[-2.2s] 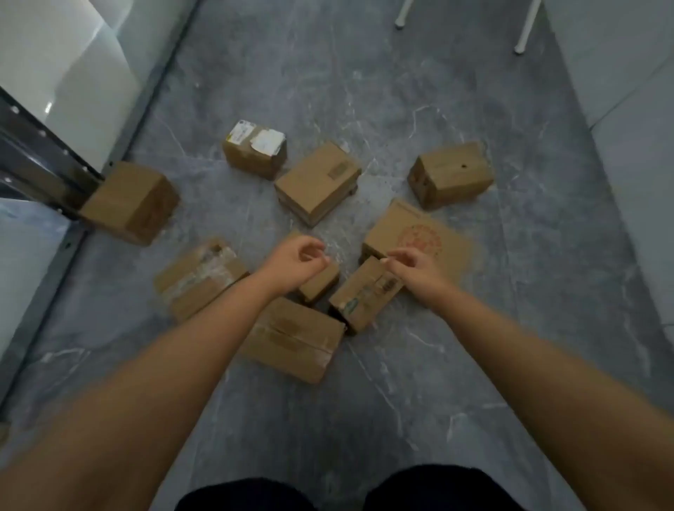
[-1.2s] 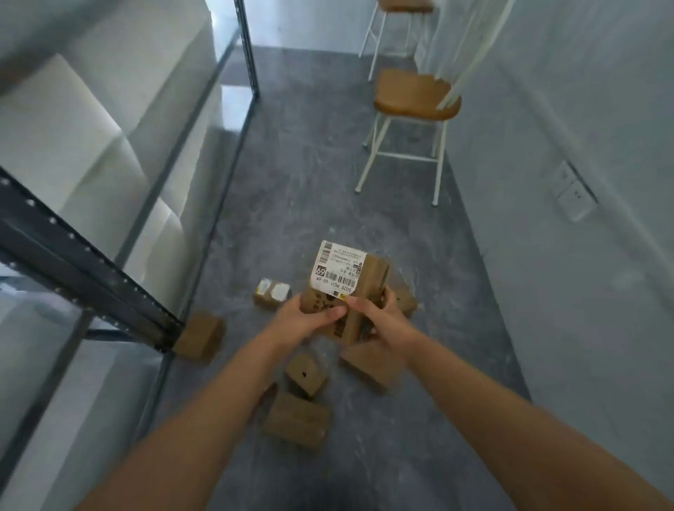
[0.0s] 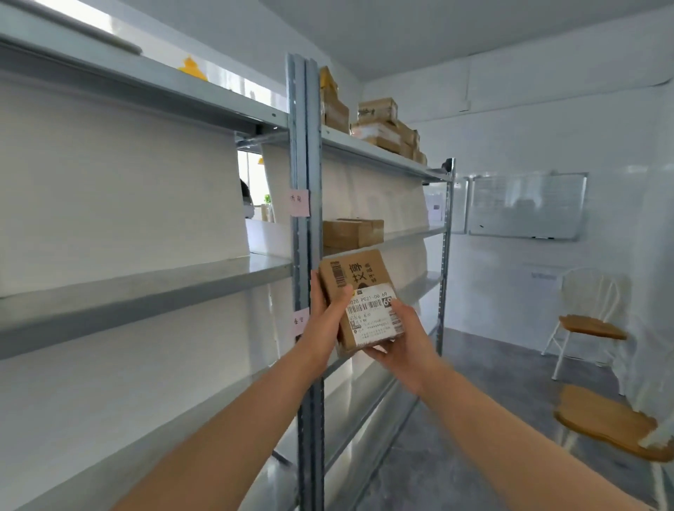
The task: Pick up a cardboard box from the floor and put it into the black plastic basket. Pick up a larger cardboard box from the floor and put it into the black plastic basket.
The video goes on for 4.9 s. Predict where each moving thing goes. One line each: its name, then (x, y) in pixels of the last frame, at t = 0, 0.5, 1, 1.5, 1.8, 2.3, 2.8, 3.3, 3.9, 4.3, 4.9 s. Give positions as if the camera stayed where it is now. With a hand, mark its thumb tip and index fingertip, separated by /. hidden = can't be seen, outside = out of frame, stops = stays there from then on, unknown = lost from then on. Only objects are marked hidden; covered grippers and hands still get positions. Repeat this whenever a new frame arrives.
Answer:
small cardboard box with black Chinese print: (361, 299) (215, 322) outside hidden hidden hidden hidden hidden hidden hidden hidden
left hand: (353, 287)/(331, 261) (172, 295)/(172, 275) unknown
right hand: (386, 303)/(373, 299) (242, 309)/(219, 307) outside unknown

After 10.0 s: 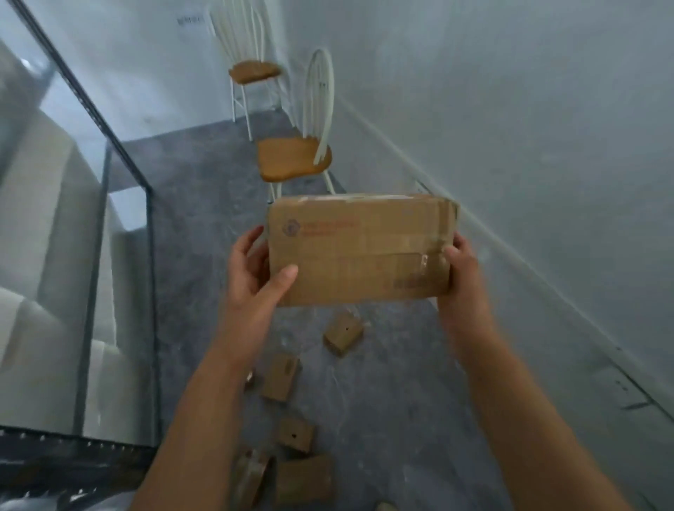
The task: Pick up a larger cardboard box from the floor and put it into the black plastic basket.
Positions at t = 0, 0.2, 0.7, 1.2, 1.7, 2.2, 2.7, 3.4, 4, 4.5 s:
larger cardboard box with red round logo: (361, 250) (389, 220) (517, 185) outside hidden hidden hidden hidden hidden hidden
left hand: (296, 270)/(274, 233) (316, 281)/(315, 225) (412, 176)/(412, 146) outside unknown
right hand: (438, 247)/(425, 225) (512, 220)/(478, 192) outside/(636, 212) outside unknown

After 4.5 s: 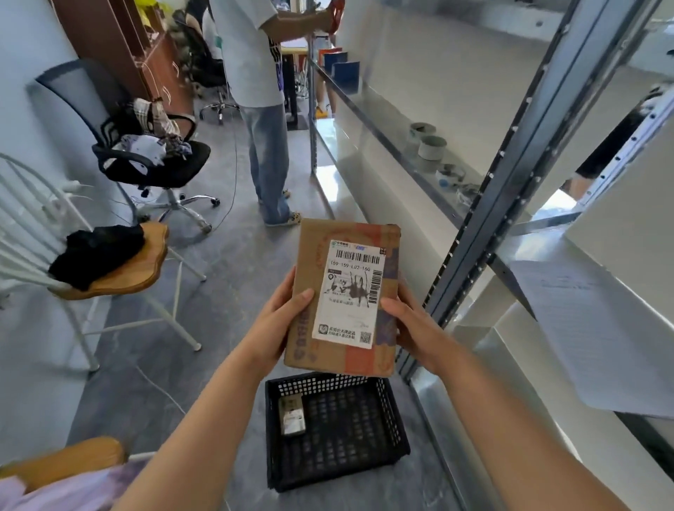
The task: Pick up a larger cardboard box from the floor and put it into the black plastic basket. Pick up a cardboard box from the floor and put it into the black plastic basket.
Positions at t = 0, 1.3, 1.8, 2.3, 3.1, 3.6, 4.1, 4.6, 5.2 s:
larger cardboard box with red round logo: (344, 297) (321, 413) stops
left hand: (313, 293)/(311, 265) (309, 412)/(299, 400) (309, 405)/(302, 397) (319, 318)/(320, 311) outside unknown
right hand: (372, 302)/(376, 272) (329, 403)/(331, 399) (331, 401)/(338, 392) (343, 324)/(341, 315) outside unknown

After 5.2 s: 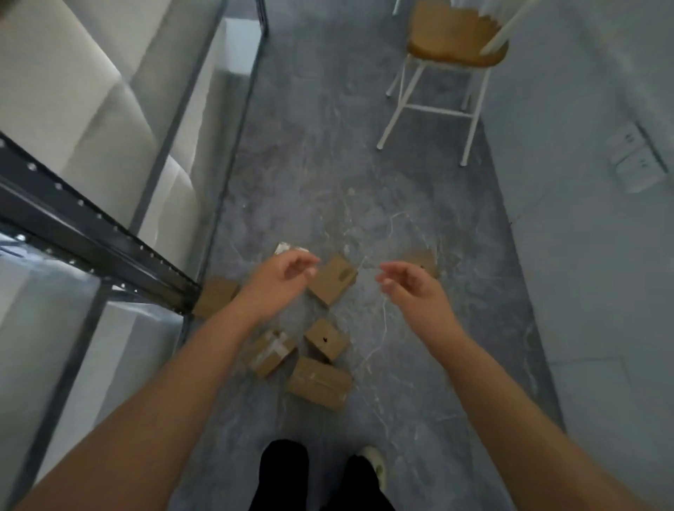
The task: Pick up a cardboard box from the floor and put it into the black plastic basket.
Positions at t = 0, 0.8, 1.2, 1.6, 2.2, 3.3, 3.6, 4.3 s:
small cardboard box with a hole and label marked 7917: (326, 339) (339, 326) (384, 248) hidden hidden hidden hidden hidden
left hand: (313, 270)/(318, 264) (321, 304)/(319, 316) (359, 229)/(347, 204) unknown
right hand: (382, 280)/(378, 270) (358, 328)/(360, 323) (429, 236)/(434, 226) unknown

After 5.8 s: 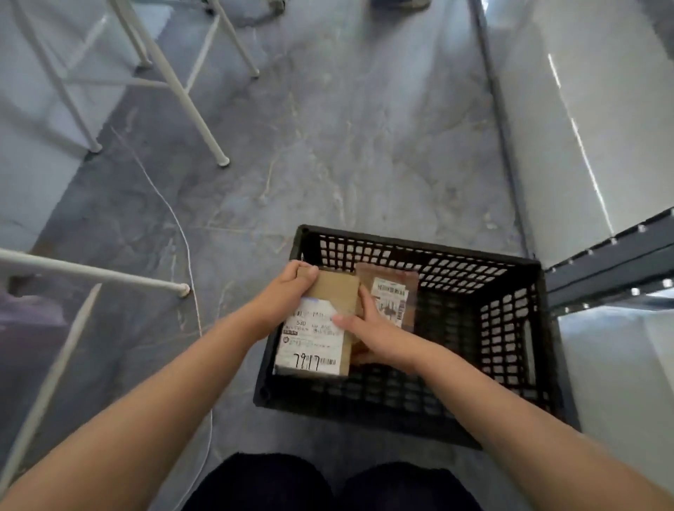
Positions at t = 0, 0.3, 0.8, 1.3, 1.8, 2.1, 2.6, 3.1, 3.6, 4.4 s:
larger cardboard box with red round logo: (386, 298) (386, 298) (386, 298) (386, 298) (401, 317) (388, 316) (383, 312) (415, 295) (415, 295) hidden
small cardboard box with a hole and label marked 7917: (318, 323) (319, 354) (319, 361) (320, 358) (320, 358) (320, 358) (320, 358) (320, 358) (320, 358) hidden
left hand: (317, 267)/(319, 278) (322, 310)/(322, 302) (324, 343)/(317, 314) (324, 353)/(317, 317) (397, 335)/(371, 305) (379, 333)/(353, 300) (379, 308)/(371, 293) outside unknown
right hand: (330, 316)/(354, 280) (326, 348)/(345, 317) (327, 355)/(345, 322) (335, 350)/(338, 325) (419, 332)/(418, 323) (404, 336)/(404, 325) (402, 324)/(410, 309) outside unknown

